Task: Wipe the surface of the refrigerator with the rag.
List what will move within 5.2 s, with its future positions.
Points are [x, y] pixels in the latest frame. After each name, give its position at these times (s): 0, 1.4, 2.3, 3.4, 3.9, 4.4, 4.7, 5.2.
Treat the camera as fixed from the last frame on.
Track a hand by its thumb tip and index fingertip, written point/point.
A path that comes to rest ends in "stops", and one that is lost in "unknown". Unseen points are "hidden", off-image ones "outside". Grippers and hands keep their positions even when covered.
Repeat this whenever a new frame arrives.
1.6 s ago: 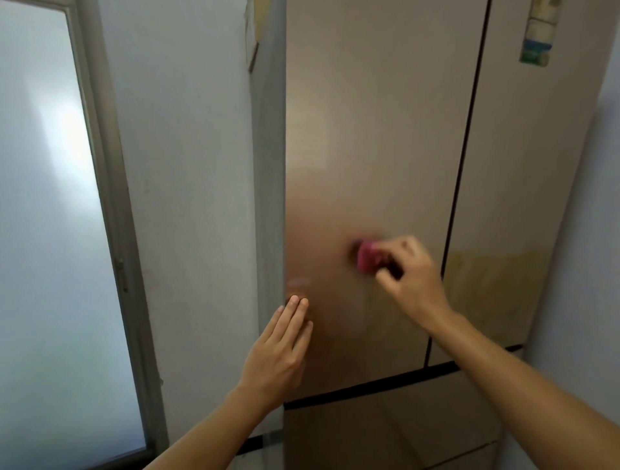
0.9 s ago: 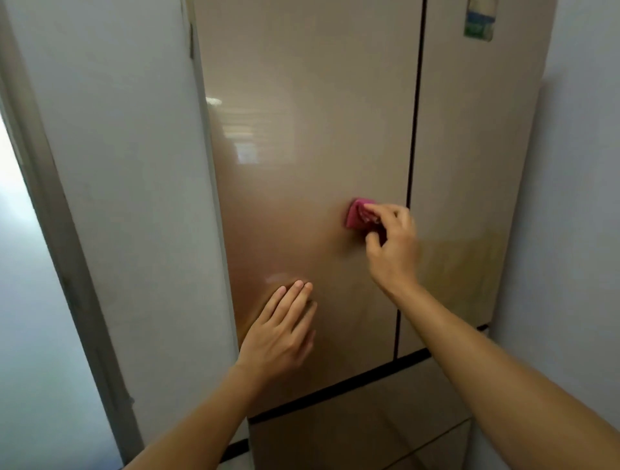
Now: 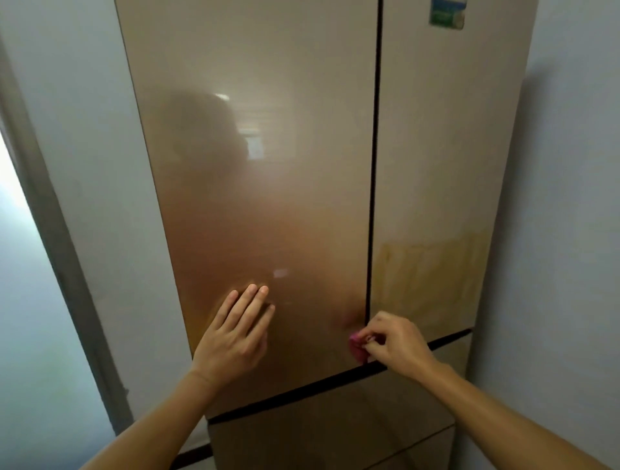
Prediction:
pink rag: [360, 346] [451, 213] [454, 323] [439, 351] [451, 324] [430, 337] [476, 297] [421, 353]
left hand: [265, 324]/[268, 299] [374, 294]/[377, 269] stops
right hand: [363, 339]/[353, 336] [460, 227]/[458, 208] [459, 321]/[449, 315] [446, 348]/[440, 343] [454, 336]/[452, 326] [427, 348]/[431, 338] [472, 303]/[477, 293] [426, 350]/[422, 337]

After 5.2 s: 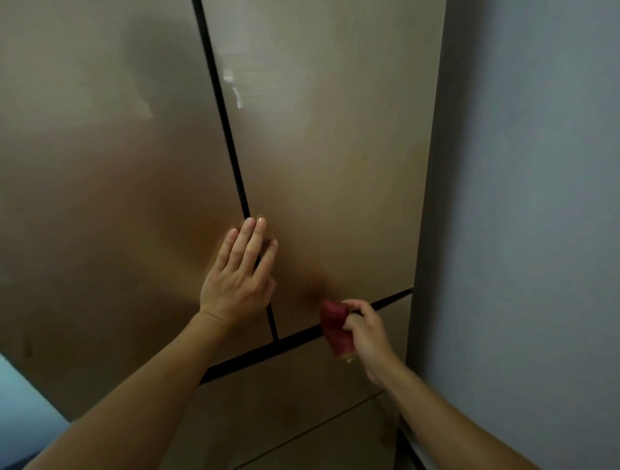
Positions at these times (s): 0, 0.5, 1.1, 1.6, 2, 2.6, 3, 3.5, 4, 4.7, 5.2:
pink rag: [336, 327] [371, 262] [328, 255] [275, 221] [267, 357] [191, 408] [161, 359] [124, 320] [70, 274] [17, 396] [129, 357]
left hand: [267, 262]/[270, 232] [246, 287]/[254, 258] [162, 328]/[174, 290] [149, 346]/[166, 303] [54, 363]/[58, 321] [78, 354]/[70, 317] [75, 353]/[69, 317] [76, 357]/[68, 320] [60, 440]/[75, 421] [45, 432]/[53, 398] [74, 410]/[88, 393]
right hand: [342, 323]/[338, 308] [374, 263]/[375, 243] [317, 254]/[332, 239] [270, 231]/[272, 201] [268, 358]/[261, 342] [200, 393]/[183, 383] [167, 368]/[148, 344] [128, 321]/[123, 301] [87, 290]/[72, 263] [47, 397]/[14, 383] [128, 376]/[134, 346]

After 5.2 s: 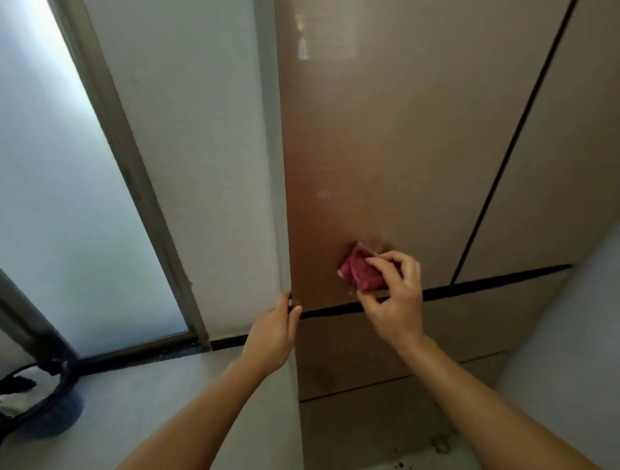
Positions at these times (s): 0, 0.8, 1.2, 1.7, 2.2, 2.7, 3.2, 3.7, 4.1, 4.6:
pink rag: [362, 268] [354, 305] [490, 285] [519, 276] [534, 279] [363, 319] [292, 328] [331, 361] [325, 390] [335, 377]
left hand: [302, 303]/[300, 293] [298, 305]/[295, 299] [321, 344]/[305, 316] [393, 326]/[402, 294] [389, 317]/[399, 294] [310, 361]/[313, 335] [302, 376]/[297, 352] [304, 378]/[297, 360] [306, 382]/[298, 369] [307, 380]/[295, 363]
right hand: [361, 284]/[367, 260] [348, 313]/[354, 298] [492, 294]/[498, 281] [527, 287]/[524, 273] [531, 284]/[533, 274] [371, 331]/[364, 313] [305, 333]/[299, 317] [345, 364]/[338, 354] [337, 391]/[323, 387] [352, 386]/[338, 384]

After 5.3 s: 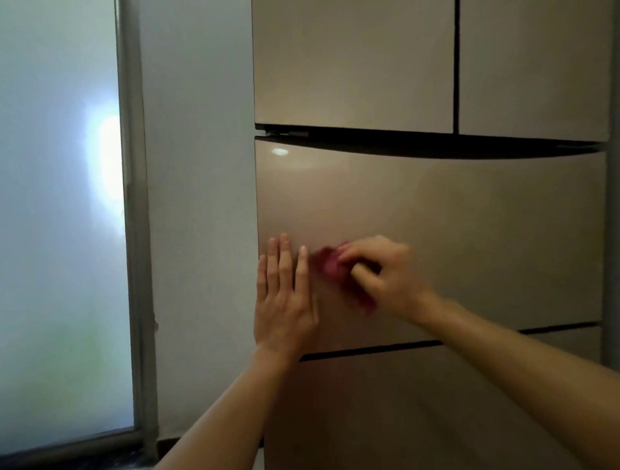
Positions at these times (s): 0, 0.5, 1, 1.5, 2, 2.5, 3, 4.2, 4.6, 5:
pink rag: [344, 271] [349, 256] [421, 174] [462, 174] [518, 158] [494, 152] [542, 157] [588, 147] [590, 187] [599, 234]
left hand: [306, 285]/[296, 245] [306, 284]/[296, 246] [306, 282]/[295, 246] [307, 283]/[295, 248] [449, 280]/[434, 252] [444, 284]/[428, 253] [438, 284]/[427, 251] [447, 279]/[425, 251] stops
right hand: [352, 262]/[335, 256] [358, 262]/[361, 243] [419, 205]/[409, 183] [453, 197]/[452, 185] [516, 176]/[511, 157] [499, 156]/[493, 143] [541, 158]/[540, 147] [579, 156]/[579, 147] [582, 205]/[584, 197] [592, 245]/[598, 238]

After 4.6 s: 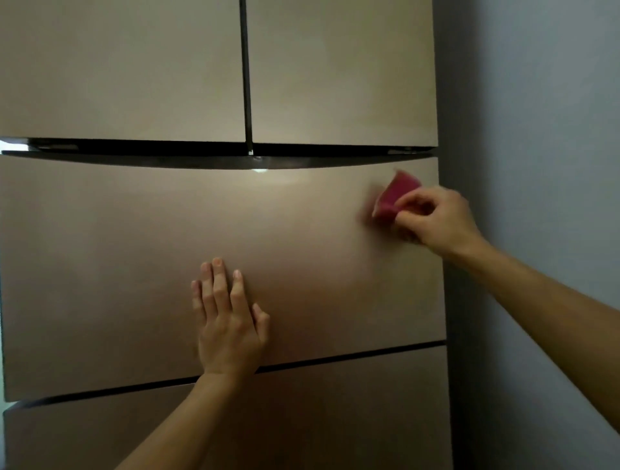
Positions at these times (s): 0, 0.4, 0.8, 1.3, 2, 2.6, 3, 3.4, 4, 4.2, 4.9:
pink rag: [395, 196] [431, 246] [429, 228] [429, 278] [373, 266] [341, 258] [353, 259] [244, 381] [213, 310] [210, 285] [106, 406]
left hand: [252, 302]/[230, 271] [253, 301]/[231, 269] [253, 301]/[231, 270] [253, 302]/[232, 270] [252, 301]/[231, 270] [255, 302]/[234, 269] [199, 338]/[194, 300] [145, 374]/[131, 332] [144, 375]/[132, 333] [144, 374]/[133, 333] [86, 407]/[66, 366]
right hand: [389, 216]/[392, 207] [425, 258]/[430, 251] [422, 235]/[428, 230] [431, 262]/[436, 259] [379, 269]/[380, 256] [349, 262]/[352, 244] [357, 249]/[360, 238] [247, 380]/[241, 361] [214, 301]/[212, 286] [217, 286]/[217, 266] [113, 406]/[106, 394]

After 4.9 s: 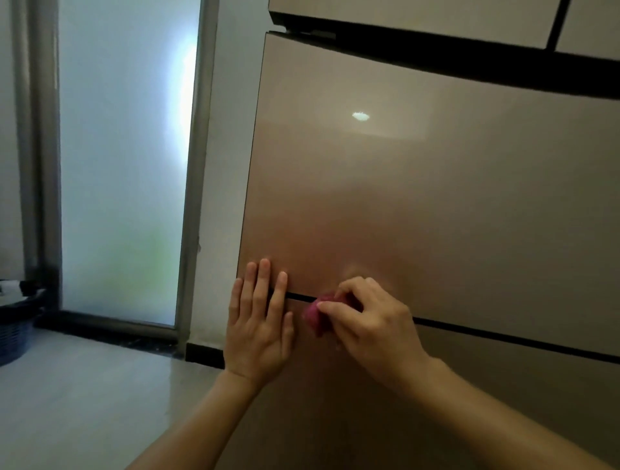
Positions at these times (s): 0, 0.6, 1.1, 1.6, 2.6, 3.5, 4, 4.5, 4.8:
pink rag: [321, 314] [301, 296] [229, 235] [242, 290] [309, 298] [381, 437] outside outside [596, 349]
left hand: [291, 307]/[279, 266] [264, 343]/[258, 299] [244, 364]/[238, 319] [233, 368]/[229, 332] [287, 400]/[275, 360] [307, 413]/[312, 378] [386, 443]/[402, 415] [425, 433]/[436, 399] [459, 445]/[472, 418]
right hand: [327, 316]/[320, 303] [313, 304]/[299, 288] [240, 252]/[234, 232] [256, 296]/[254, 279] [324, 316]/[315, 295] [390, 455]/[376, 418] outside/[435, 456] outside/[471, 466] [583, 357]/[611, 341]

